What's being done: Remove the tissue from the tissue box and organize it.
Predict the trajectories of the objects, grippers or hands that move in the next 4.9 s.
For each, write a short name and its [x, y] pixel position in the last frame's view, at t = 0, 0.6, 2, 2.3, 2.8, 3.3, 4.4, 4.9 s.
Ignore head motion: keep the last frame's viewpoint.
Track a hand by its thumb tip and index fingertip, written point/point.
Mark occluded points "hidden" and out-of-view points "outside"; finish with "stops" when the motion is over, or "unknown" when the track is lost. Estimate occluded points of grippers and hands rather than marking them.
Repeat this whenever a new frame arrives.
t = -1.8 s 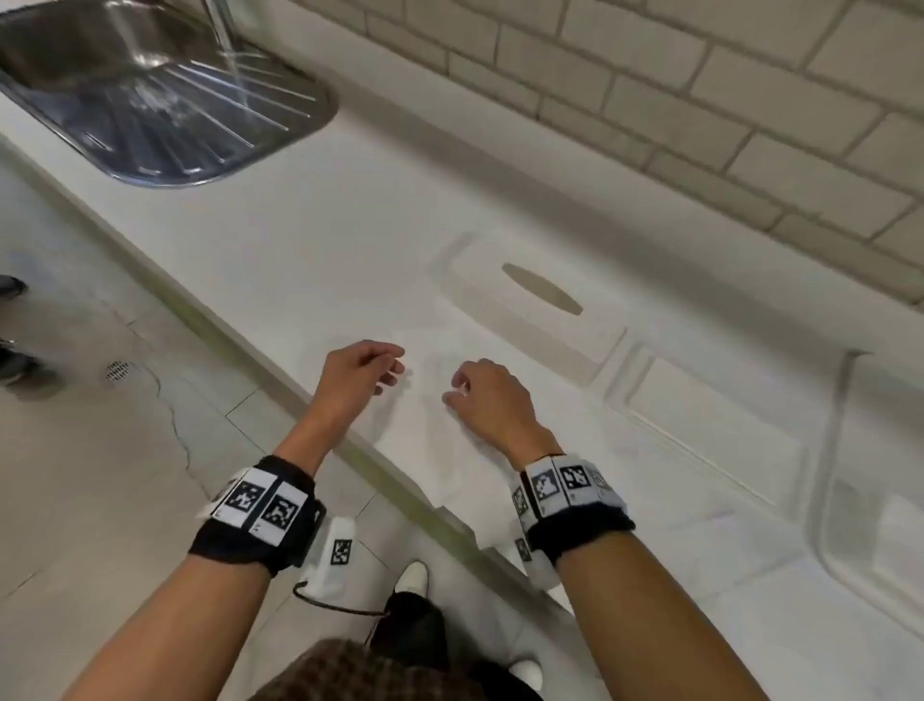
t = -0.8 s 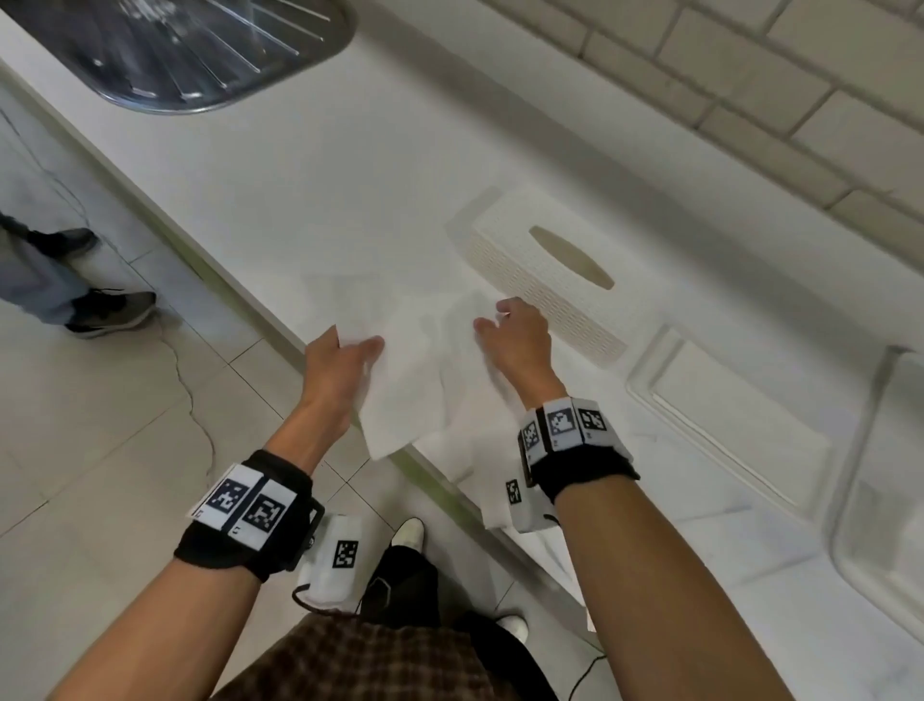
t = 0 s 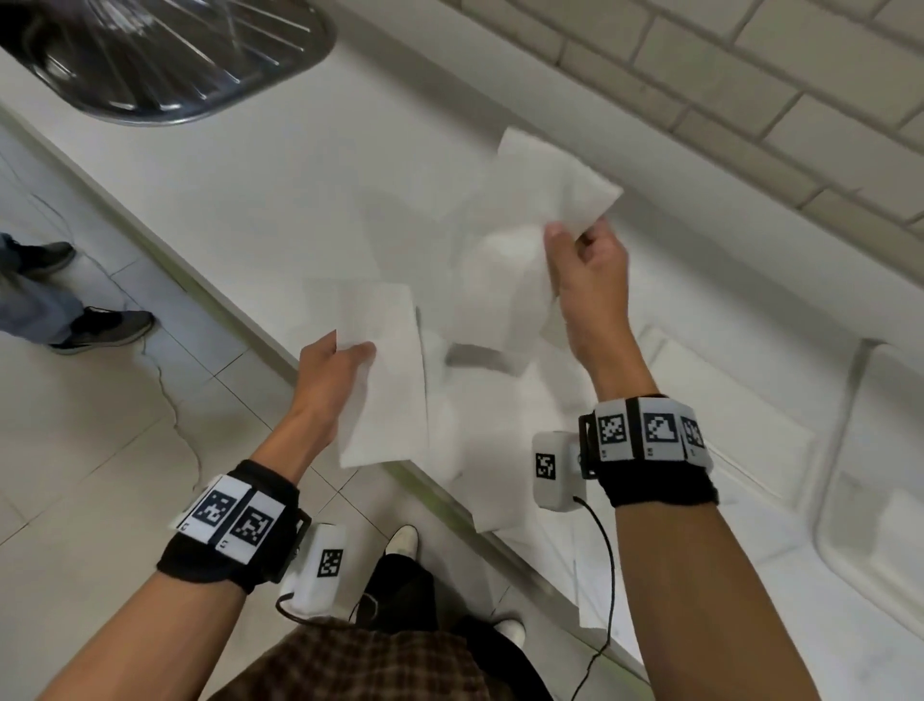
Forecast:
stack of white tissues: [381, 373] [427, 364] [407, 350] [510, 321] [511, 322] [520, 332] [490, 350] [483, 370]
left hand: [372, 347]/[378, 339] [413, 333]/[417, 317] [394, 319]/[401, 301] [468, 286]/[487, 287] [505, 322]/[502, 301] [503, 338]/[499, 302] [437, 344]/[441, 322] [420, 371]/[430, 342]
right hand: [552, 224]/[548, 217] [470, 341]/[464, 327] [569, 272]/[571, 265] [542, 299]/[546, 280] [523, 332]/[522, 311] [517, 344]/[525, 319] [540, 365]/[543, 346] [536, 392]/[536, 373]

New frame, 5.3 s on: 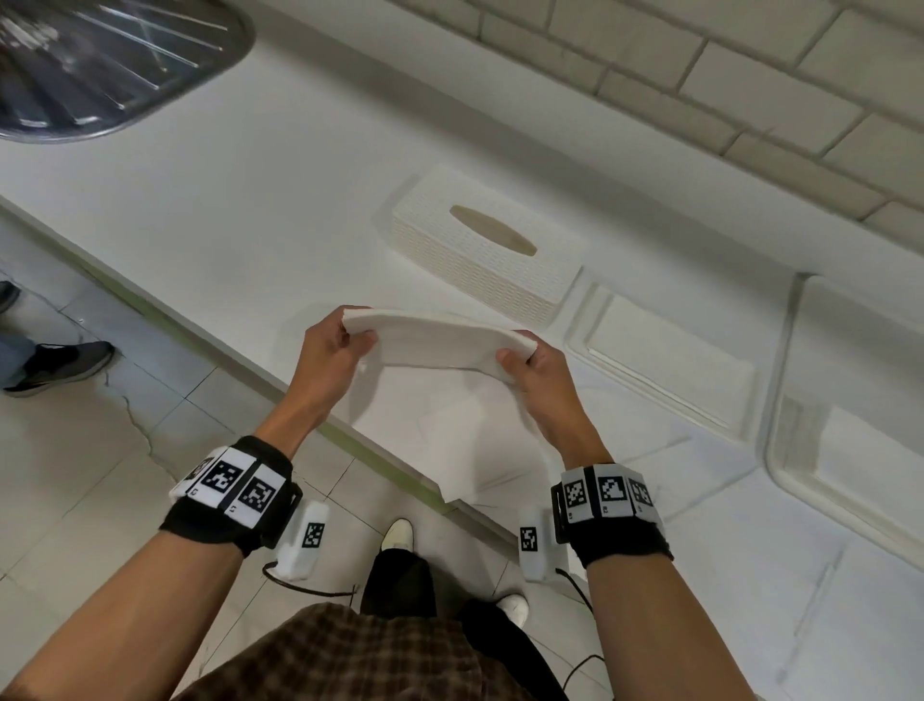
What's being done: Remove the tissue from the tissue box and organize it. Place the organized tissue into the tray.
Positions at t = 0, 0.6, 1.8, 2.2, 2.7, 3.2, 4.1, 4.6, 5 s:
stack of white tissues: [439, 340] [740, 331] [707, 365] stops
stack of white tissues: hidden hidden [498, 431] [498, 431] [510, 384] [495, 355] [501, 325] [501, 315] [563, 376]
left hand: [371, 334]/[379, 317] [638, 300]/[645, 285] [526, 279]/[528, 259] [460, 312]/[470, 298] [519, 349]/[517, 339] [474, 296]/[476, 308] [513, 297]/[511, 293] [502, 280]/[510, 270] [608, 318]/[610, 324]
right hand: [501, 353]/[491, 335] [778, 353]/[804, 341] [612, 342]/[615, 330] [534, 385]/[555, 353] [541, 339]/[550, 326] [594, 334]/[588, 324] [575, 420]/[585, 377] [620, 354]/[630, 351] [632, 319]/[644, 317]

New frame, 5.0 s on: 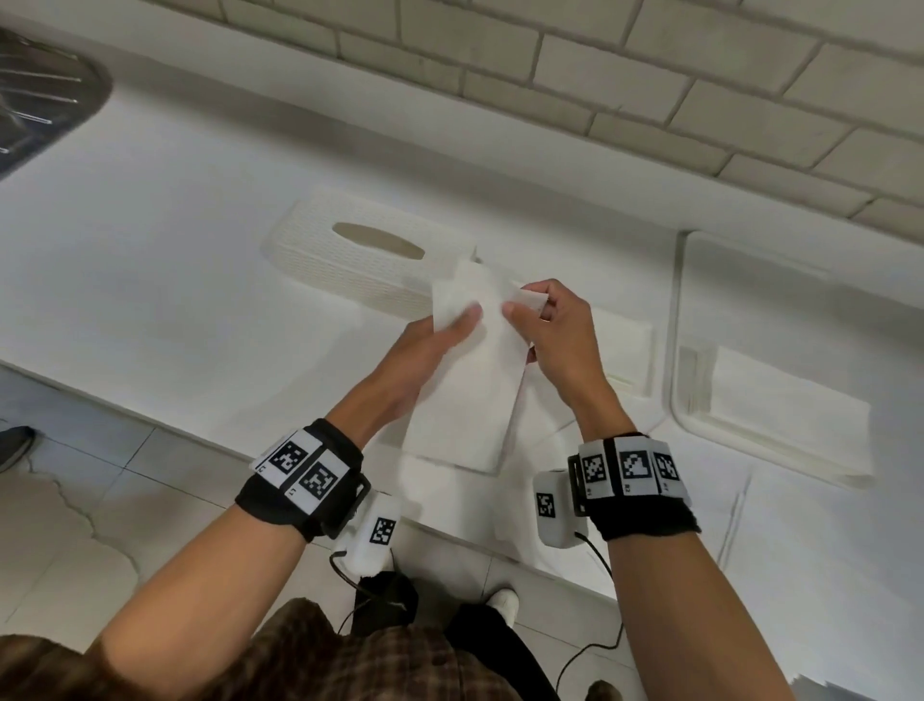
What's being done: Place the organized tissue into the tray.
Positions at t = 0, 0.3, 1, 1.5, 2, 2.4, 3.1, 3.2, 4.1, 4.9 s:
stack of white tissues: [471, 369] [443, 353] [442, 344] [490, 349] [490, 336] [483, 349] [474, 362] [470, 371] [467, 376] [489, 364]
left hand: [479, 307]/[490, 311] [441, 317]/[441, 304] [438, 310]/[442, 301] [499, 319]/[500, 311] [482, 329]/[485, 307] [477, 329]/[473, 298] [475, 345]/[471, 333] [480, 357]/[477, 347] [420, 368]/[421, 350] [428, 339]/[432, 325]
right hand: [508, 303]/[516, 300] [532, 414]/[536, 382] [537, 388]/[532, 366] [511, 292]/[526, 241] [494, 343]/[497, 321] [486, 344]/[492, 319] [504, 341]/[502, 321] [500, 349]/[491, 342] [515, 389]/[517, 373] [549, 373]/[546, 359]

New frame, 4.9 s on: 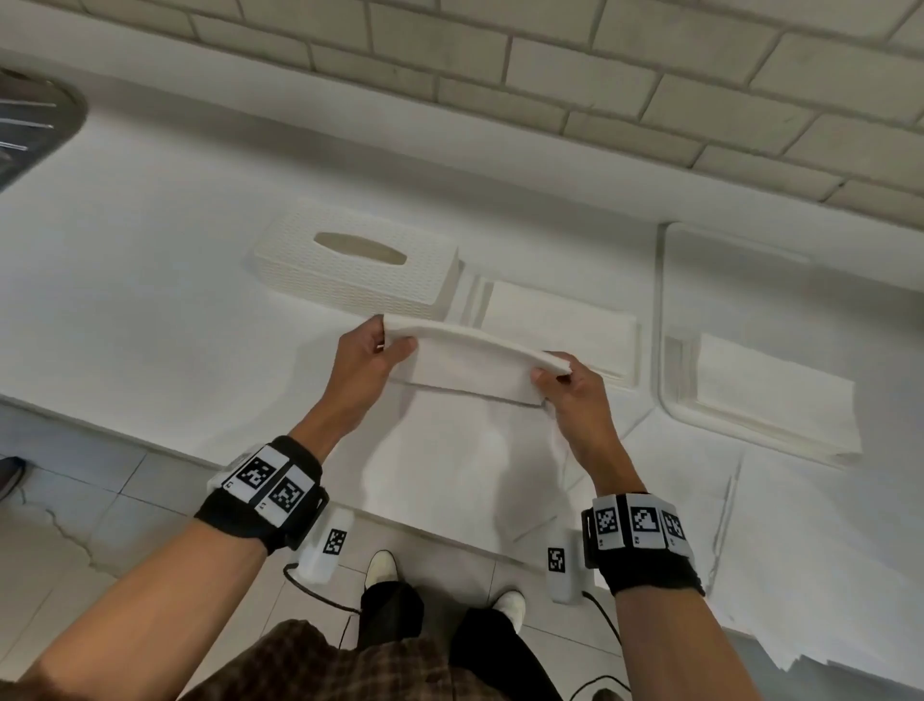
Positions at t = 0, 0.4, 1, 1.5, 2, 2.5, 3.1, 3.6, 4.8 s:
stack of white tissues: [471, 363] [571, 311] [567, 325] [581, 336] stops
stack of white tissues: hidden hidden hidden [502, 464] [497, 420] [582, 407] [566, 394] [598, 433] [559, 390]
left hand: [413, 342]/[416, 329] [515, 293]/[504, 286] [508, 308]/[493, 277] [455, 314]/[455, 296] [444, 321]/[455, 328] [601, 382]/[594, 376] [567, 344]/[569, 351] [601, 352]/[624, 377] [593, 361]/[590, 366]
right hand: [535, 370]/[532, 356] [635, 316]/[652, 300] [623, 341]/[643, 315] [516, 465]/[511, 424] [535, 358]/[536, 354] [679, 431]/[683, 433] [696, 429]/[704, 428] [638, 375]/[643, 374] [660, 377]/[664, 372]

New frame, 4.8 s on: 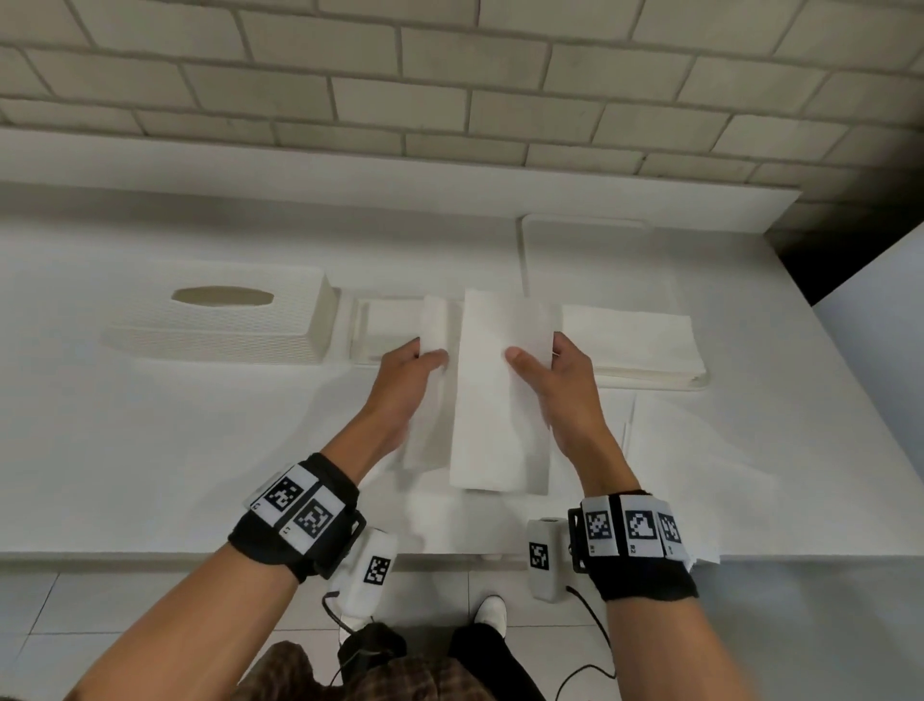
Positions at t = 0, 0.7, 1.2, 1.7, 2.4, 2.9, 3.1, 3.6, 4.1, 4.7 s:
stack of white tissues: [433, 383] [552, 409] [539, 371] [525, 380] [587, 418] [574, 412] [564, 406] [575, 403] [558, 374] [570, 390]
left hand: [451, 349]/[454, 354] [546, 397]/[545, 376] [538, 366]/[536, 347] [519, 358]/[526, 346] [597, 389]/[605, 380] [582, 384]/[588, 375] [572, 379]/[578, 369] [582, 377]/[588, 366] [564, 353]/[572, 340] [566, 366]/[572, 348]
right hand: [508, 348]/[515, 343] [588, 387]/[592, 374] [661, 440]/[713, 427] [659, 395]/[663, 381] [674, 386]/[670, 394] [746, 502]/[781, 506] [797, 482]/[773, 467] [703, 457]/[738, 443] [679, 405]/[690, 387] [594, 345]/[642, 309]

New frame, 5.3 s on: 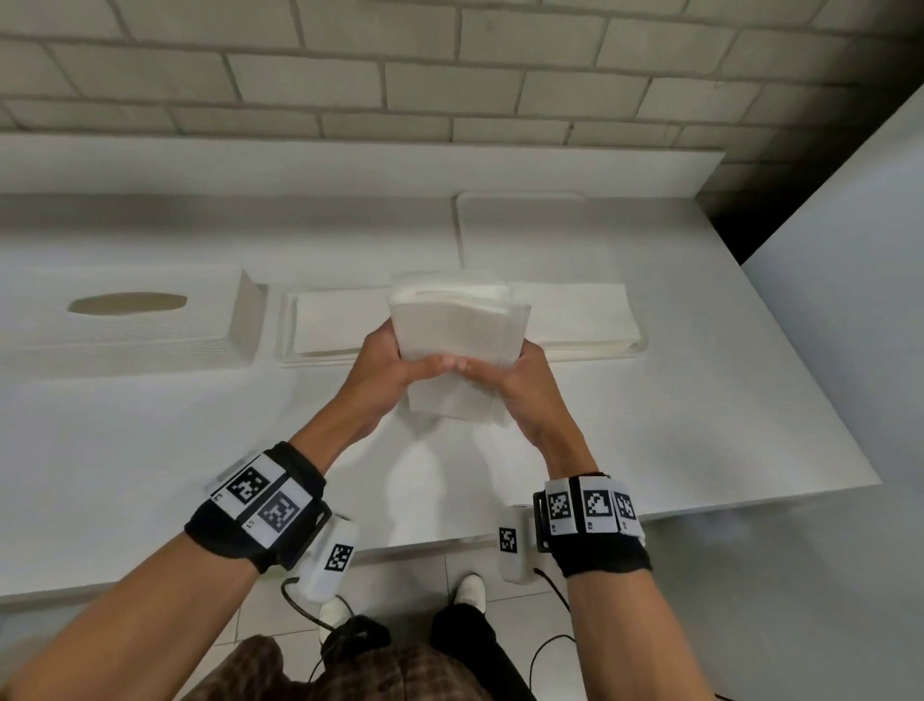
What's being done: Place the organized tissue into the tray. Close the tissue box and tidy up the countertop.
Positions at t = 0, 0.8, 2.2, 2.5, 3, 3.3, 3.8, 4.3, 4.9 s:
stack of white tissues: [458, 351] [456, 357] [441, 391] [428, 395] [427, 397] [431, 395] [365, 292] [370, 314] [386, 314]
left hand: [454, 358]/[441, 322] [446, 371]/[433, 333] [409, 390]/[398, 367] [386, 406]/[386, 380] [372, 408]/[376, 381] [373, 388]/[358, 384] [311, 295]/[296, 276] [319, 317]/[310, 302] [338, 277]/[320, 256]
right hand: [455, 362]/[461, 337] [451, 375]/[457, 350] [480, 398]/[478, 385] [474, 413]/[472, 392] [478, 412]/[475, 393] [492, 414]/[487, 399] [435, 284]/[444, 268] [435, 307]/[440, 295] [494, 275]/[492, 269]

